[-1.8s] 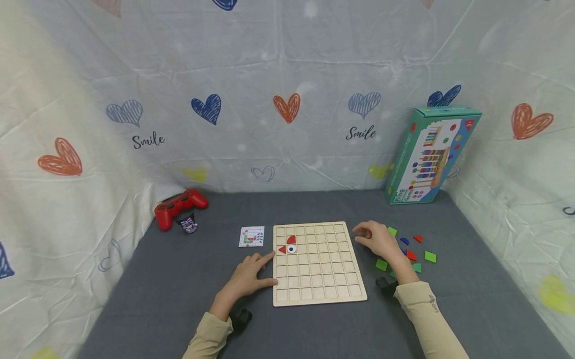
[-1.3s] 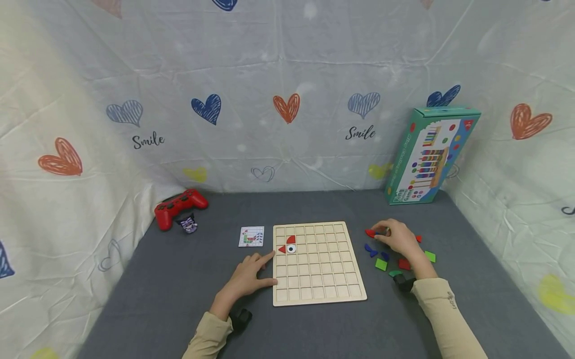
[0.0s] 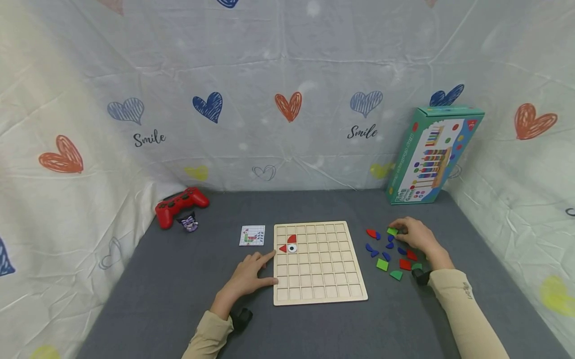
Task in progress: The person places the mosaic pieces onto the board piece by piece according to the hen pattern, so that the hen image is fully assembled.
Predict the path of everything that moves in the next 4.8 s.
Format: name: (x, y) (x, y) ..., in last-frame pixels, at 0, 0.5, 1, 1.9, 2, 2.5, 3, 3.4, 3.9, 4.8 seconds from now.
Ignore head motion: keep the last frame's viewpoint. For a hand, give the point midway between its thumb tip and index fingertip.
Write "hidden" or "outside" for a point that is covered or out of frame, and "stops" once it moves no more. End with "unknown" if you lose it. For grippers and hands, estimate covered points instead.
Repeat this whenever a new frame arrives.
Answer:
light green square tile: (393, 231) (393, 230) (388, 228) (354, 236) (350, 236) (333, 239) (319, 243) (307, 248) (295, 254) (292, 259)
right hand: (391, 233) (393, 232) (388, 230) (353, 237) (348, 237) (331, 240) (316, 244) (306, 248) (295, 253) (290, 260)

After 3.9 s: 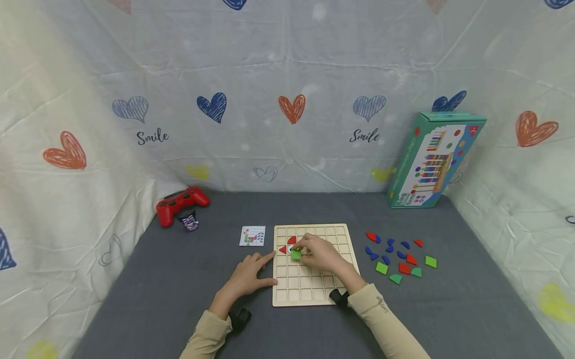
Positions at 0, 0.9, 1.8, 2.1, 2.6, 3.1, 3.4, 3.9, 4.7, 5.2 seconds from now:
light green square tile: (382, 268) (382, 268) (382, 268) (382, 268) (382, 268) (382, 268) (382, 268) (381, 268) (378, 270) (369, 263)
right hand: (295, 254) (290, 261) (307, 260) (316, 261) (334, 262) (351, 267) (362, 266) (376, 269) (376, 272) (366, 266)

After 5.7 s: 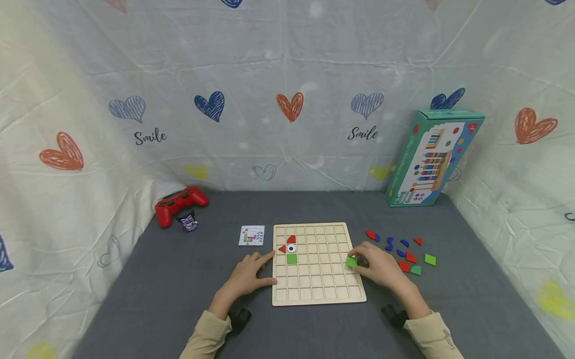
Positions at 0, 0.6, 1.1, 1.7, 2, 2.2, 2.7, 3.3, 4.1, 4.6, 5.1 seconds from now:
light green square tile: (351, 262) (330, 264) (320, 265) (309, 266) (303, 267) (300, 269) (294, 269) stops
right hand: (348, 265) (327, 266) (316, 266) (305, 268) (299, 268) (296, 270) (290, 270) (289, 271) (301, 268) (318, 265) unknown

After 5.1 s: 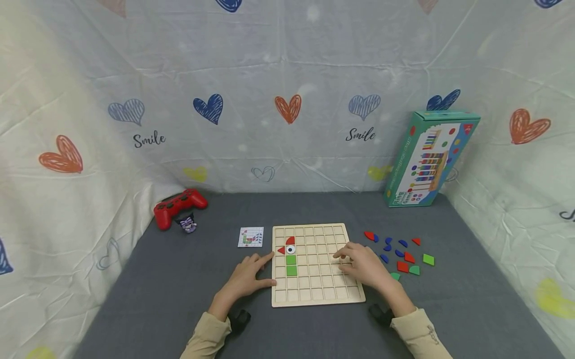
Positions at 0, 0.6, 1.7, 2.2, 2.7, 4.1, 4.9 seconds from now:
dark green quarter-circle tile: (396, 276) (396, 276) (396, 276) (394, 278) (391, 280) (369, 274) (340, 270)

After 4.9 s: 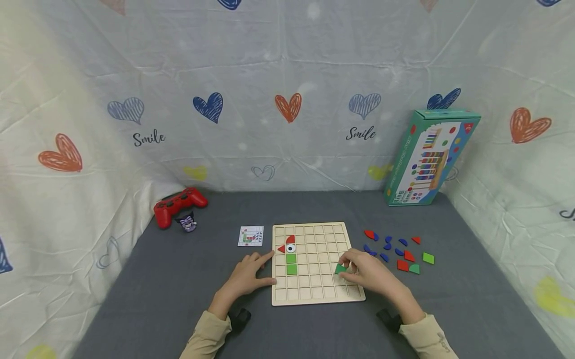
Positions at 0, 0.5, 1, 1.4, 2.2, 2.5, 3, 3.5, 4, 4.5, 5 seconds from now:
dark green quarter-circle tile: (341, 269) (322, 270) (306, 268) (299, 274) (297, 275) (297, 278) stops
right hand: (338, 273) (320, 273) (303, 272) (296, 275) (298, 275) (298, 276) (293, 278) (293, 281) (296, 280) (295, 282) (301, 279)

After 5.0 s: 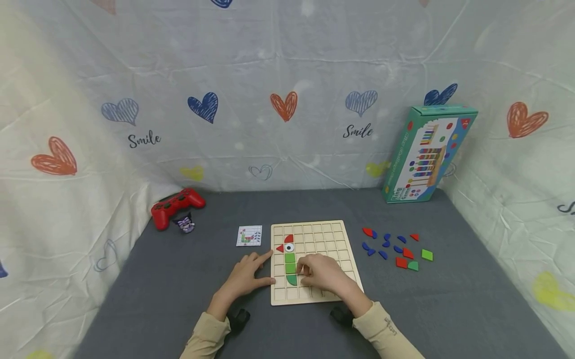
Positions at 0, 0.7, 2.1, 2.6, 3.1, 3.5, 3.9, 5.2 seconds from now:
light green square tile: (427, 255) (427, 255) (427, 255) (427, 255) (427, 255) (426, 254) (424, 252) (383, 252)
right hand: (299, 278) (324, 268) (385, 257) (408, 255) (425, 257) (426, 256) (423, 255) (381, 253)

